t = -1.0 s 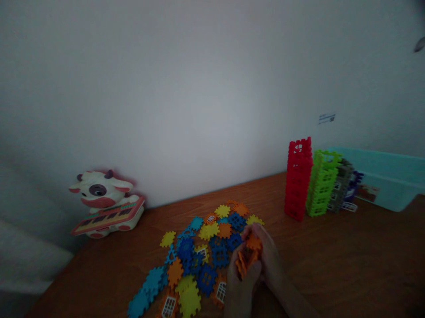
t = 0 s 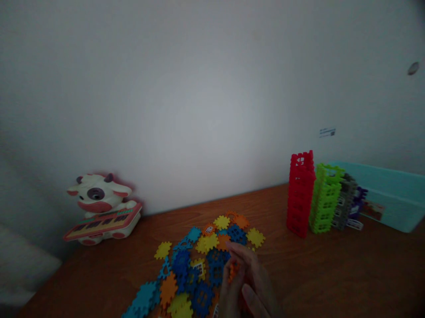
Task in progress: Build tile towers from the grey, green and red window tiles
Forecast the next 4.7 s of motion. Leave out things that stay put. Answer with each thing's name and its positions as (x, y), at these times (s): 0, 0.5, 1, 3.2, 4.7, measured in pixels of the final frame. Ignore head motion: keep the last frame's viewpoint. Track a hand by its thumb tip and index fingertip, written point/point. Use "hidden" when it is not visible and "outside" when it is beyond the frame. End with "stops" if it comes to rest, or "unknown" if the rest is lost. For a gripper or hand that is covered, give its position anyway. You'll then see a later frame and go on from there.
stack of orange tiles: (235, 272) (235, 280) (229, 280) (222, 281) (236, 280)
orange window tile: (209, 231) (209, 231) (209, 231) (201, 220) (248, 269)
left hand: (244, 272)/(240, 262) (227, 258)/(229, 243) (216, 259)/(223, 257) (209, 264)/(218, 261) (222, 255)/(237, 250)
right hand: (245, 284)/(236, 247) (241, 268)/(230, 250) (240, 238)/(239, 235) (207, 231)/(205, 228) (250, 292)/(232, 263)

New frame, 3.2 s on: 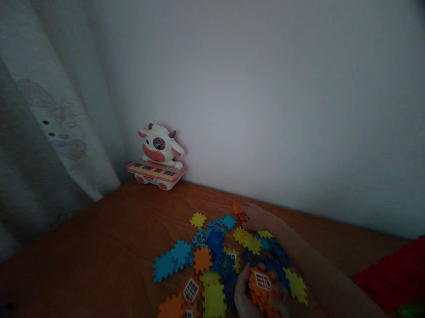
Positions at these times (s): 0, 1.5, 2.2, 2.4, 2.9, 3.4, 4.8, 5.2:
stack of orange tiles: (264, 291) (297, 309) (297, 313) (298, 316) (298, 317) outside outside outside
orange window tile: (239, 212) (310, 305) (299, 303) (301, 307) (302, 309) outside hidden hidden
orange tile: (293, 240) (293, 240) (289, 235) (290, 236) (273, 224) (325, 257) hidden hidden
left hand: (250, 264)/(261, 267) (279, 269)/(298, 275) (286, 277)/(292, 281) (288, 279)/(292, 283) (287, 279)/(292, 284) (318, 315)/(307, 300) outside outside
right hand: (245, 227)/(242, 222) outside/(292, 287) (280, 240)/(286, 241) (284, 242)/(293, 243) (272, 231)/(272, 226) (309, 255)/(315, 263) outside outside

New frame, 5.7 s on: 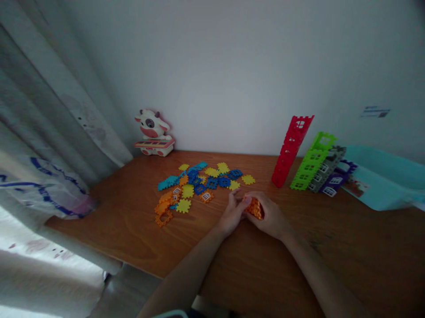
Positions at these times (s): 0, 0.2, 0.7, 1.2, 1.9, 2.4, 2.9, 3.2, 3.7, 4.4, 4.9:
stack of orange tiles: (254, 208) (260, 206) (259, 206) (264, 207) stops
small bunch of orange tiles: (163, 210) (163, 210) (163, 210) (170, 208) (172, 204) (173, 204) (170, 204) (169, 204) (167, 207) (204, 222) (225, 207)
plain orange tile: (184, 180) (184, 180) (184, 180) (184, 180) (180, 181) (178, 178) (166, 191) (165, 192) (194, 176) (214, 210) (235, 227)
left hand: (247, 196)/(241, 190) (248, 200)/(239, 193) (236, 217)/(236, 210) (176, 219)/(175, 192) (166, 207)/(168, 199) (168, 205)/(167, 198) (166, 206)/(164, 201) (165, 206)/(162, 202) (164, 207)/(164, 204) (205, 226)/(208, 220) (230, 211)/(231, 206)
right hand: (245, 211)/(245, 197) (254, 211)/(253, 200) (259, 218)/(251, 199) (206, 209)/(202, 195) (180, 185)/(180, 175) (177, 181)/(177, 179) (170, 198)/(172, 197) (170, 199)/(167, 195) (191, 182)/(196, 174) (216, 215)/(212, 203) (241, 224)/(229, 214)

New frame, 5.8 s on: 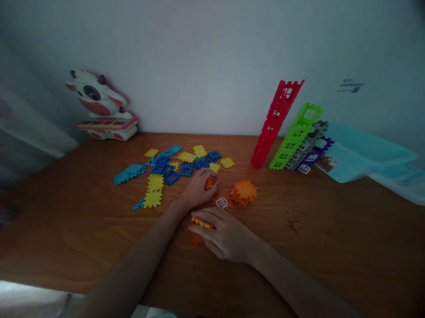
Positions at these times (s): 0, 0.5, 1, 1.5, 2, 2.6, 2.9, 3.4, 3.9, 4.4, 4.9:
stack of orange tiles: (244, 193) (244, 193) (244, 193) (244, 193) (247, 189) (269, 183) stops
plain orange tile: (197, 237) (197, 237) hidden hidden hidden hidden (227, 239) (227, 234) (209, 212) hidden hidden
orange window tile: (202, 222) (206, 224) (214, 219) (219, 214) (220, 200) (236, 191) (244, 184) (246, 184) (234, 212) (229, 234) (230, 234)
left hand: (216, 183)/(217, 179) (210, 175)/(210, 175) (201, 162)/(200, 168) (212, 168)/(212, 172) (193, 162)/(206, 168) (219, 197)/(224, 194) (233, 231)/(242, 235) (235, 251)/(238, 230) (213, 223)/(214, 205) (222, 210)/(228, 199) (222, 205)/(224, 197)
right hand: (202, 238)/(190, 229) (199, 248)/(193, 233) (206, 234)/(204, 224) (214, 222)/(205, 218) (216, 210)/(209, 201) (234, 194)/(235, 172) (239, 184)/(241, 176) (241, 184)/(244, 176) (230, 202)/(235, 199) (228, 226)/(231, 223) (249, 197)/(245, 182)

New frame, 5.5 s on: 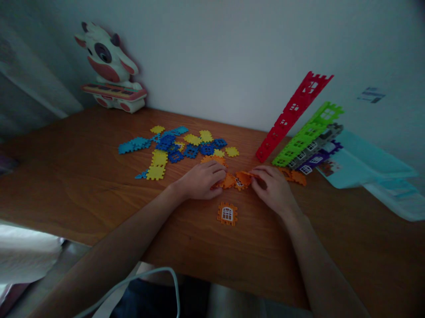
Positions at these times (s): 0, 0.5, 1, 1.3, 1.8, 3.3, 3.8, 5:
orange window tile: (219, 184) (213, 200) (210, 201) (209, 201) (207, 204) (211, 209) stops
orange window tile: (245, 178) (242, 199) (242, 205) (247, 207) (249, 212) (244, 216) stops
left hand: (220, 186)/(221, 183) (220, 215)/(223, 198) (212, 214)/(224, 201) (210, 216)/(221, 199) (207, 213)/(215, 199) (214, 221)/(218, 205) stops
right hand: (253, 178)/(247, 174) (250, 198)/(244, 198) (241, 216)/(237, 198) (241, 213)/(246, 199) (252, 222)/(247, 205) (241, 226)/(241, 213) stops

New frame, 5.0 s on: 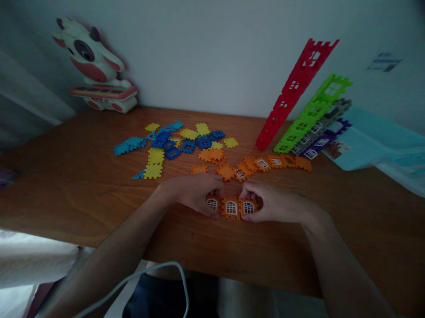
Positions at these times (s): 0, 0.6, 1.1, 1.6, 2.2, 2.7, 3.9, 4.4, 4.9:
orange window tile: (248, 208) (249, 208) (249, 207) (252, 206) (244, 198) (252, 206) (252, 209) (250, 213) (249, 206)
left hand: (216, 217)/(219, 200) (217, 218)/(228, 205) stops
right hand: (246, 218)/(245, 203) (247, 218)/(245, 204) (246, 217)/(245, 203) (243, 214)/(249, 204) (248, 212)/(240, 198) (247, 204)/(263, 211) (244, 218)/(246, 203) (240, 202)/(243, 197) (241, 210)/(243, 197)

